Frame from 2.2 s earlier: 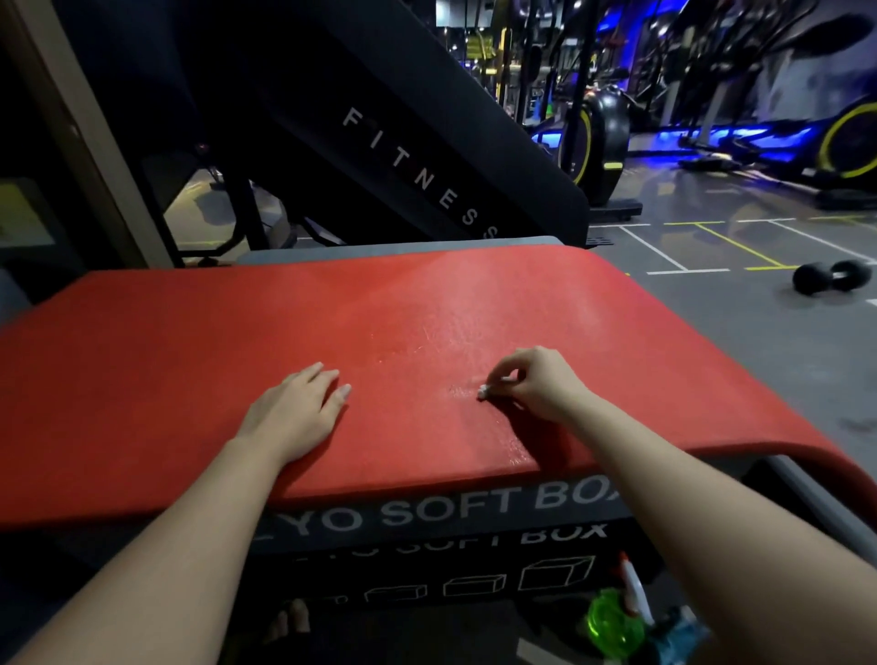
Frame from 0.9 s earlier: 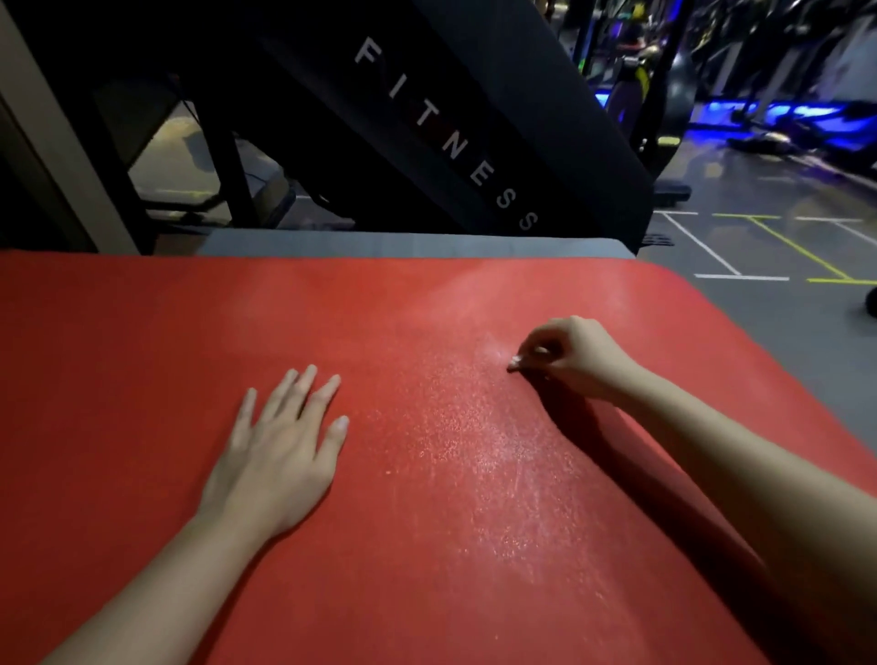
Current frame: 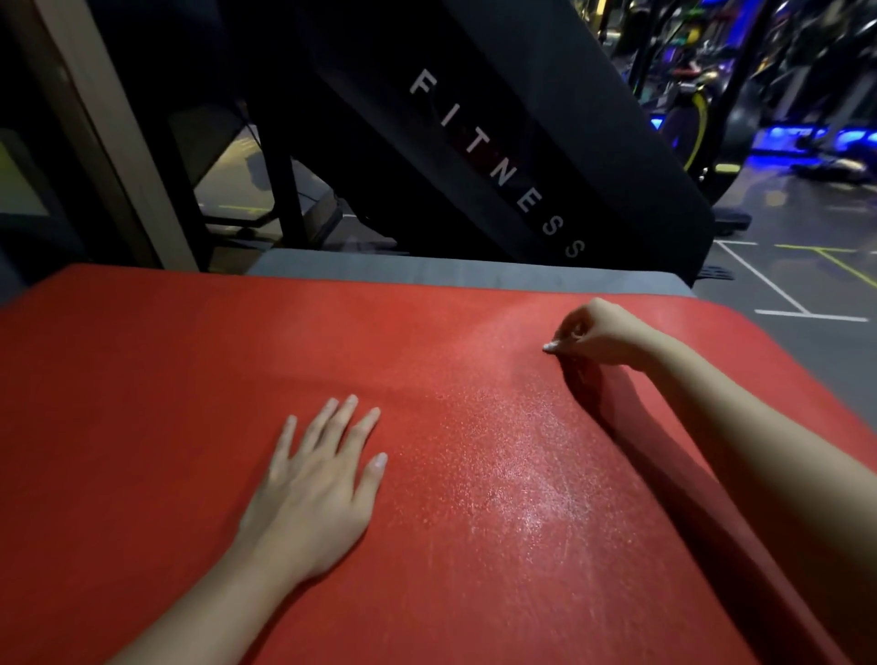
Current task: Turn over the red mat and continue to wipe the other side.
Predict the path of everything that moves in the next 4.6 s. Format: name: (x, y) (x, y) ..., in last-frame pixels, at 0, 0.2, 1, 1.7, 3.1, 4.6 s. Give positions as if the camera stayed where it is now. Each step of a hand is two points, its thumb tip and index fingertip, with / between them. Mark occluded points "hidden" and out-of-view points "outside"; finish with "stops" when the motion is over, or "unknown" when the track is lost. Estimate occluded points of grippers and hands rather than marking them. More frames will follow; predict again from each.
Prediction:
small white cotton swabs: (551, 347) (539, 308) (517, 302) (520, 409) outside outside
left hand: (378, 453)/(376, 402) (377, 453)/(377, 399) (376, 450)/(375, 397) (374, 452)/(376, 401) (376, 453)/(369, 410) (330, 597)/(318, 536)
right hand: (548, 352)/(562, 352) (533, 312)/(545, 311) (515, 306)/(522, 305) (519, 408)/(528, 408) outside outside

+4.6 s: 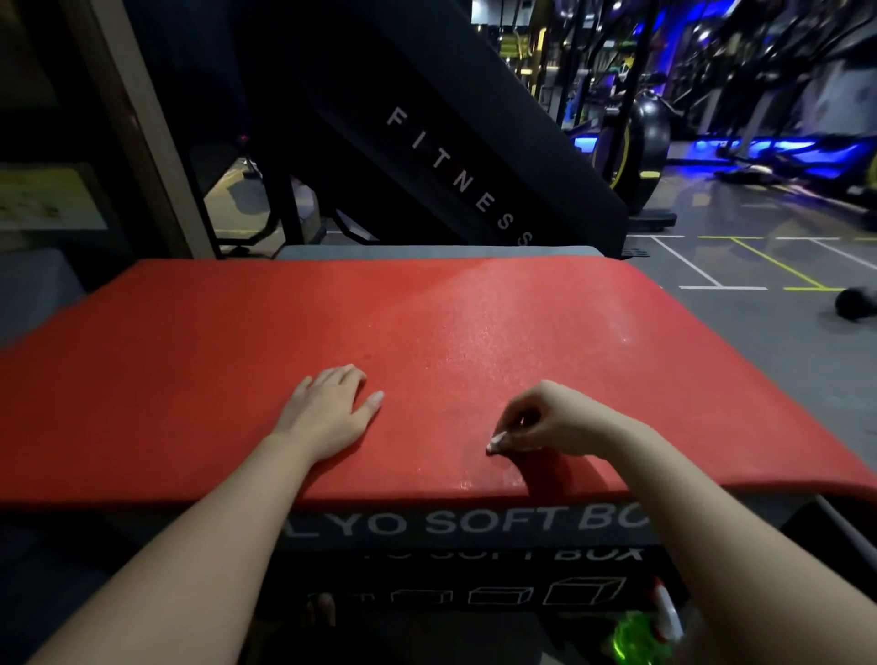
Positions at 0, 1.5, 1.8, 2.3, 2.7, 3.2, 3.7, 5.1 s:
small white cotton swabs: (496, 441) (461, 298) (456, 289) (459, 259) (447, 257) (441, 268) (438, 289) (455, 400)
left hand: (379, 393)/(365, 378) (365, 345)/(353, 325) (365, 343)/(346, 312) (366, 342)/(353, 312) (365, 339)/(352, 314) (364, 342)/(350, 315) (364, 344)/(349, 318) (325, 377)/(306, 355)
right hand: (493, 446)/(499, 441) (459, 299)/(467, 298) (453, 290)/(461, 289) (459, 263)/(464, 262) (446, 259)/(451, 259) (439, 269)/(447, 269) (438, 289)/(442, 290) (449, 399)/(458, 393)

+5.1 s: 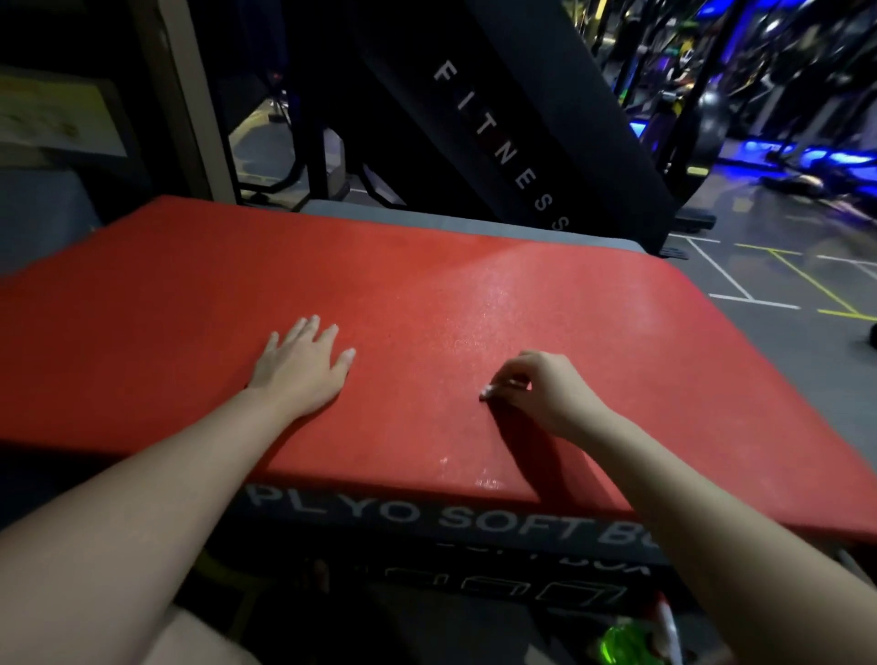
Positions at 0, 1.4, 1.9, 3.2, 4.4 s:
small white cotton swabs: (488, 394) (459, 365) (461, 326) (467, 243) (436, 256)
left hand: (349, 349)/(329, 322) (367, 336)/(356, 311) (356, 310)/(345, 289) (365, 302)/(353, 278) (362, 302)/(349, 278)
right hand: (483, 393)/(491, 387) (453, 368)/(461, 365) (455, 325)/(465, 326) (466, 244)/(472, 246) (431, 254)/(440, 256)

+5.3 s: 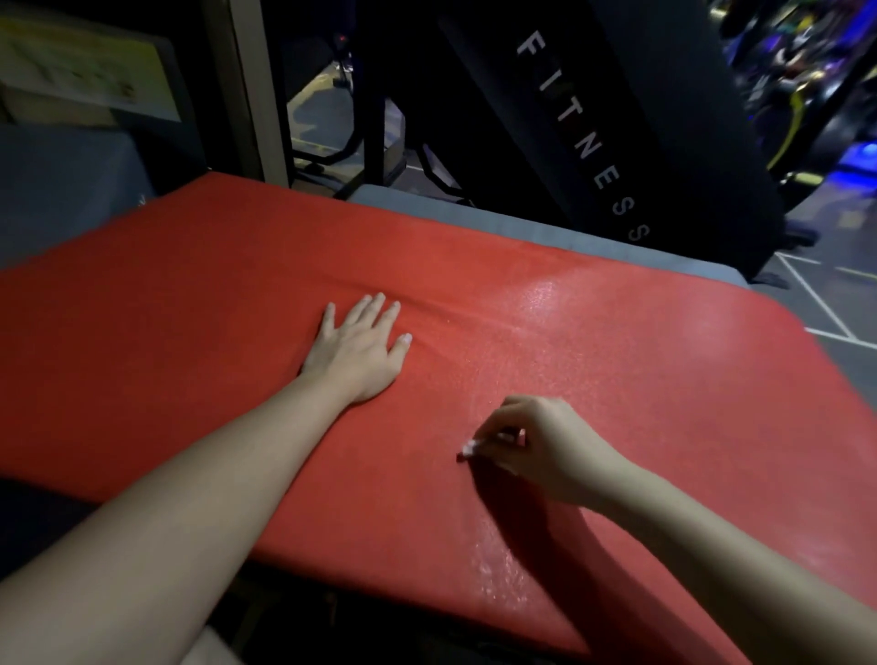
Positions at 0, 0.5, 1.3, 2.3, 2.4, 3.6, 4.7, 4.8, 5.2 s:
red exercise mat: (445, 391) (445, 391) (445, 391) (544, 379) (538, 381) (526, 390) stops
small white cotton swabs: (470, 448) (450, 535) (431, 566) (662, 571) (686, 581) (688, 558) (624, 380) (618, 358) (614, 322)
left hand: (404, 332)/(391, 297) (395, 336)/(379, 306) (333, 494)/(330, 419) (539, 533)/(492, 451) (562, 544)/(510, 459) (496, 436)/(483, 397) (490, 356)/(480, 320) stops
right hand: (470, 451)/(477, 445) (449, 539)/(455, 525) outside/(442, 527) (719, 623)/(668, 551) (743, 635)/(694, 565) (694, 566)/(696, 556) (626, 376)/(636, 384) (619, 354)/(633, 361) (617, 324)/(632, 327)

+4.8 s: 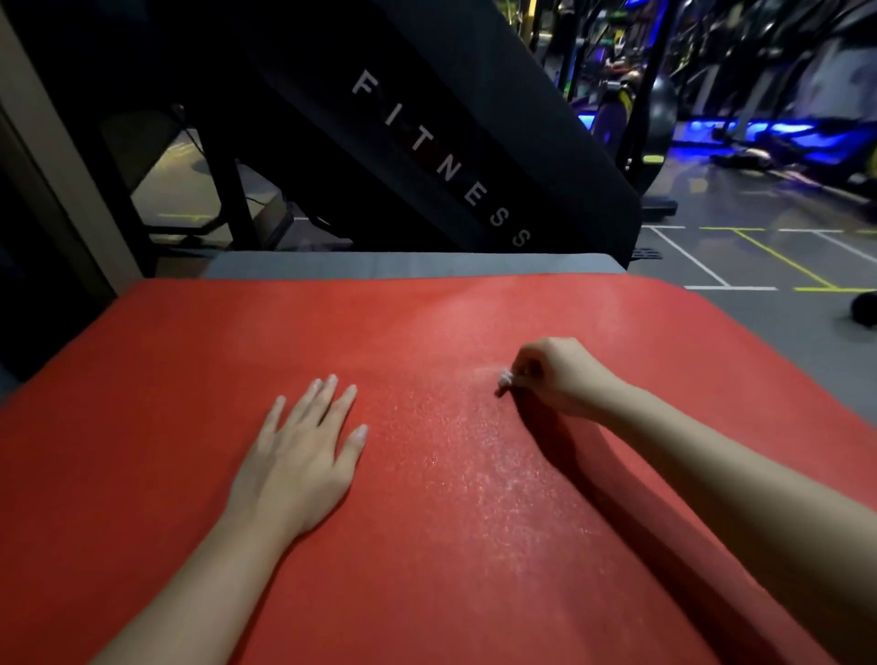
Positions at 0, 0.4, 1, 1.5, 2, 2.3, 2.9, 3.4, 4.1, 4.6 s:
small white cotton swabs: (506, 381) (498, 342) (487, 300) (455, 292) (459, 316) (465, 347) (493, 399) (541, 528) outside (510, 548)
left hand: (359, 427)/(352, 381) (359, 424)/(353, 377) (361, 420)/(353, 373) (361, 419)/(354, 368) (361, 421)/(354, 376) (358, 418)/(353, 372) (357, 428)/(346, 387) (356, 528)/(343, 459) (320, 643)/(311, 544) (321, 592)/(308, 508)
right hand: (505, 377)/(522, 380) (500, 343)/(517, 342) (487, 305)/(500, 305) (454, 293)/(468, 296) (457, 317)/(468, 316) (473, 344)/(478, 344) (496, 399)/(510, 400) (547, 532)/(553, 526) outside (506, 554)/(524, 545)

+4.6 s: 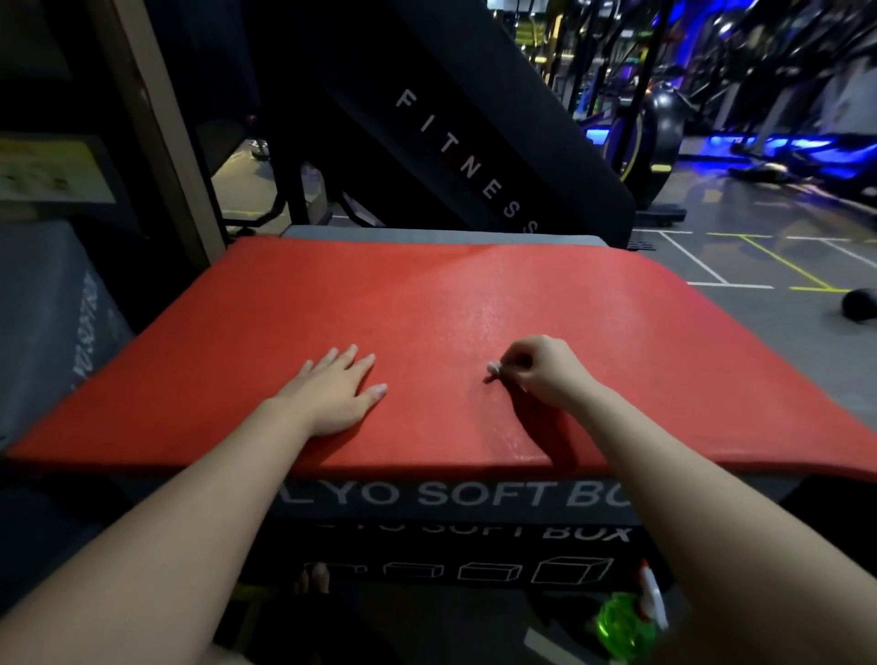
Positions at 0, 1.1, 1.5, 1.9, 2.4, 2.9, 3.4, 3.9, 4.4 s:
small white cotton swabs: (493, 369) (476, 309) (467, 264) (459, 253) (456, 245) (441, 260) (445, 273) (456, 305) (452, 343)
left hand: (383, 383)/(372, 351) (383, 311)/(374, 296) (383, 309)/(377, 291) (383, 308)/(377, 290) (383, 307)/(378, 284) (381, 304)/(378, 282) (382, 307)/(376, 288) (381, 306)/(376, 290) (382, 319)/(378, 303)
right hand: (491, 369)/(502, 370) (476, 306)/(484, 313) (464, 260)/(472, 269) (455, 252)/(467, 258) (456, 246)/(465, 250) (443, 259)/(448, 262) (447, 272)/(455, 275) (462, 303)/(464, 302) (449, 343)/(462, 345)

